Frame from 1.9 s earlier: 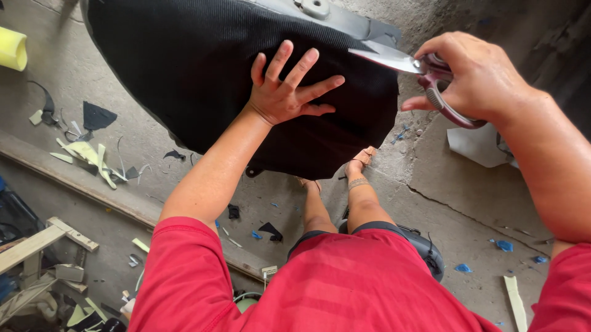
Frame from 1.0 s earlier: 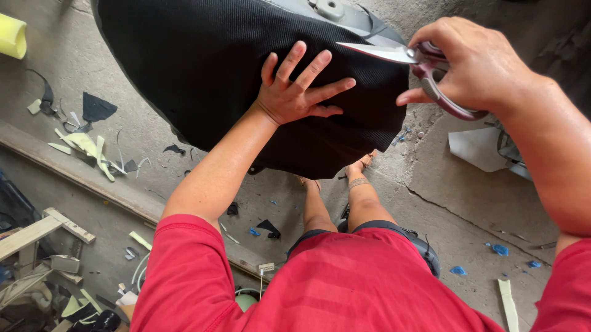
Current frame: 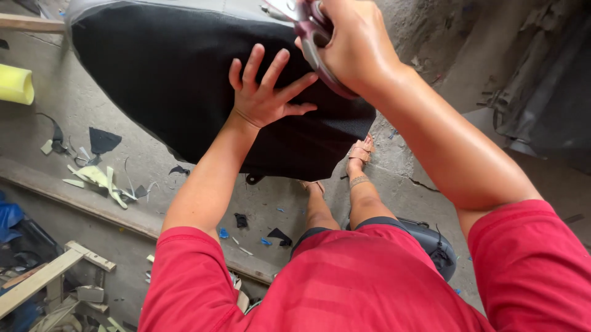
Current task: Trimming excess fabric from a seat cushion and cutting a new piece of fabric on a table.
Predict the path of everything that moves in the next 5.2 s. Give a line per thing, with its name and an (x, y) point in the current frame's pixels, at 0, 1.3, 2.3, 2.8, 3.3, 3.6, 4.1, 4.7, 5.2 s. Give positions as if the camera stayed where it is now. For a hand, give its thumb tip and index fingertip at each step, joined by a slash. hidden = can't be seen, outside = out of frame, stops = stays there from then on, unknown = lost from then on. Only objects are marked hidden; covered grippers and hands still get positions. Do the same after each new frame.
large scissors with maroon handles: (305, 20) (302, 12) outside outside outside outside (351, 136) (391, 138) (355, 82)
black fabric piece: (222, 88) (222, 98) (225, 82) (214, 76) (210, 59) (227, 50) (282, 44) (290, 57) (262, 51)
grey and blue seat back cushion: (222, 76) (216, 88) (221, 70) (214, 64) (216, 44) (233, 33) (294, 33) (303, 43) (267, 36)
left hand: (319, 108)/(314, 74) (170, 66)/(112, 35) (172, 45)/(115, 6) (188, 183)/(193, 180) (283, 64)/(297, 52) (300, 46)/(294, 26) (309, 55)/(303, 14) (322, 70)/(303, 23) (311, 65)/(305, 25)
right hand: (304, 38)/(316, 15) (310, 26)/(306, 2) (316, 8)/outside outside (318, 3)/outside outside (337, 131)/(357, 123) (377, 129)/(402, 131) (355, 80)/(370, 67)

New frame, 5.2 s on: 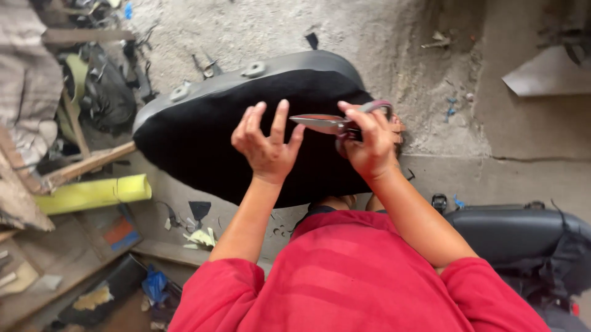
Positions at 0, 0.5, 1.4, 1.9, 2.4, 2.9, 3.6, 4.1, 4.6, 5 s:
large scissors with maroon handles: (344, 126) (344, 122) (412, 143) (378, 175) (393, 160) (389, 156) (389, 165) (380, 161) (375, 157) (373, 159)
black fabric piece: (259, 136) (249, 142) (289, 130) (288, 130) (293, 132) (289, 128) (288, 128) (281, 125) (276, 126) (274, 128)
grey and blue seat back cushion: (259, 124) (246, 130) (293, 113) (300, 116) (299, 115) (296, 113) (295, 113) (289, 110) stops
left hand: (301, 127)/(283, 104) (282, 114)/(272, 97) (354, 136)/(349, 114) (359, 147)/(346, 118) (360, 147)/(354, 118) (360, 148)/(353, 121) (361, 148)/(353, 121) (361, 148)/(353, 121) (362, 149)/(353, 122) (360, 155)/(348, 126)
right hand: (345, 122)/(348, 112) (322, 118)/(346, 108) (392, 138)/(410, 130) (368, 175)/(378, 160) (380, 174)/(392, 149) (376, 170)/(387, 145) (375, 172)/(384, 157) (367, 170)/(378, 152) (360, 169)/(378, 149) (361, 169)/(380, 151)

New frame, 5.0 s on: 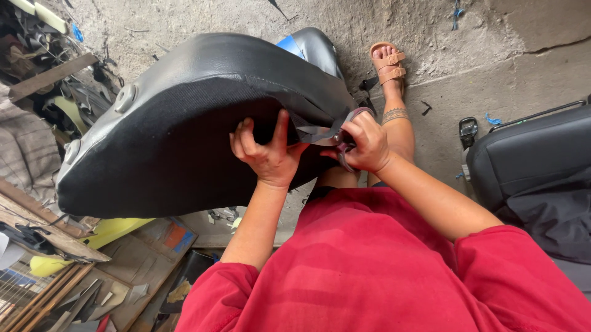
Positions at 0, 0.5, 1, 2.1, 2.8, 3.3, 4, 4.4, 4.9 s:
large scissors with maroon handles: (336, 137) (334, 123) (335, 127) (323, 111) (307, 98) (308, 112) (308, 93) (302, 85) (311, 79)
black fabric piece: (194, 149) (189, 148) (186, 150) (184, 151) (181, 156) (177, 157) (173, 157) (172, 160) (172, 165)
grey and blue seat back cushion: (199, 124) (193, 128) (187, 130) (184, 132) (181, 135) (179, 136) (170, 139) (169, 142) (167, 145)
left hand: (316, 139)/(286, 112) (319, 131)/(287, 108) (304, 130)/(281, 111) (300, 124)/(263, 105) (297, 124)/(261, 105) (298, 129)/(264, 111) (293, 127)/(263, 102) stops
right hand: (324, 153)/(342, 124) (319, 144)/(338, 110) (318, 145)/(337, 116) (309, 139)/(325, 100) (297, 133)/(307, 83) (297, 133)/(309, 95) (304, 131)/(303, 76) (307, 129)/(301, 73) (318, 121)/(310, 68)

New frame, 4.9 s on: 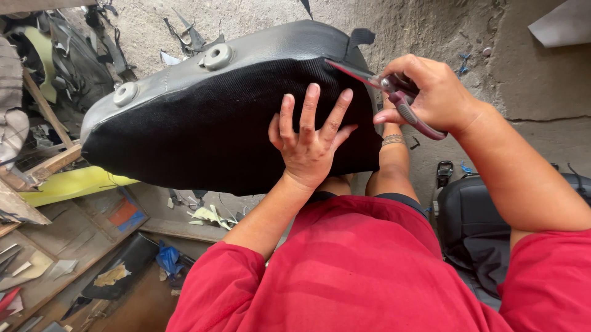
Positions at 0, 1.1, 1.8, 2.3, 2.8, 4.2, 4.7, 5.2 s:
large scissors with maroon handles: (386, 85) (377, 75) (381, 52) (373, 43) (421, 101) (402, 100) (349, 125) (331, 275)
black fabric piece: (231, 129) (226, 131) (222, 133) (220, 136) (238, 125) (269, 140) (239, 208) (264, 286)
grey and blue seat back cushion: (233, 109) (223, 113) (217, 118) (215, 119) (243, 107) (289, 122) (219, 217) (237, 300)
left hand: (360, 124)/(346, 94) (357, 127)/(350, 95) (357, 125)/(350, 97) (355, 125)/(351, 97) (360, 126)/(343, 95) (354, 126)/(323, 94) (210, 182)/(163, 161) (211, 289)/(213, 282)
right hand: (380, 125)/(387, 75) (375, 121)/(380, 64) (387, 103)/(383, 38) (375, 90)/(373, 29) (392, 129)/(415, 100) (376, 116)/(404, 90) (312, 134)/(336, 107) (315, 276)/(330, 258)

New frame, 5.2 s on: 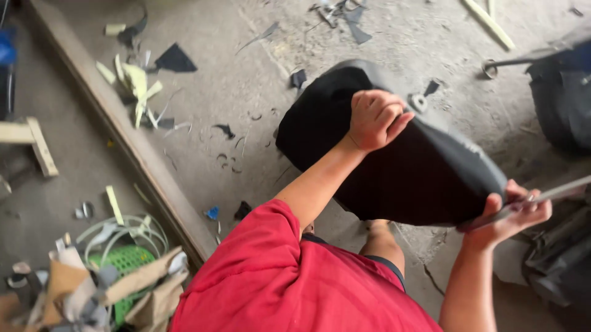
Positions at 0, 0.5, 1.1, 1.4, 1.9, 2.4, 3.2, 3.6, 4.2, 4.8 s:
large scissors with maroon handles: (517, 207) (365, 269) (334, 260) (263, 214) (111, 132) (154, 14) outside outside outside outside
black fabric piece: (388, 171) (298, 228) (264, 240) (154, 226) (76, 154) (45, 16) outside outside outside outside
grey and blue seat back cushion: (392, 149) (292, 207) (259, 217) (206, 223) hidden hidden hidden hidden hidden hidden
left hand: (412, 114)/(399, 114) (250, 189)/(247, 188) (227, 207)/(236, 205) (182, 216)/(185, 214) (45, 128)/(60, 125) outside outside unknown
right hand: (498, 197)/(538, 194) (353, 255)/(381, 251) (324, 246)/(343, 249) (251, 210)/(265, 199) (101, 149)/(112, 127) (150, 31)/(149, 9) outside unknown

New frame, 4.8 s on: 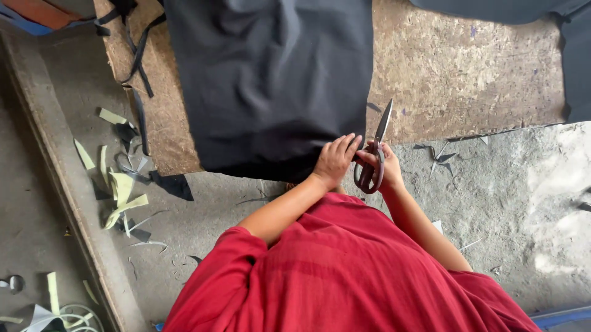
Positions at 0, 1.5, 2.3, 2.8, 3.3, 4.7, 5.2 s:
large scissors with maroon handles: (375, 149) (397, 179) (398, 122) (399, 94) (390, 130) (380, 130) (383, 128)
black fabric piece: (275, 83) (303, 111) (297, 88) (294, 77) (277, 97) stops
left hand: (350, 154)/(361, 138) (249, 166)/(251, 168) outside/(162, 7) (238, 132)/(229, 138) (224, 166)/(207, 154) (365, 163)/(376, 149) (364, 166)/(375, 150)
right hand: (360, 152)/(370, 144) (382, 205)/(373, 196) unknown

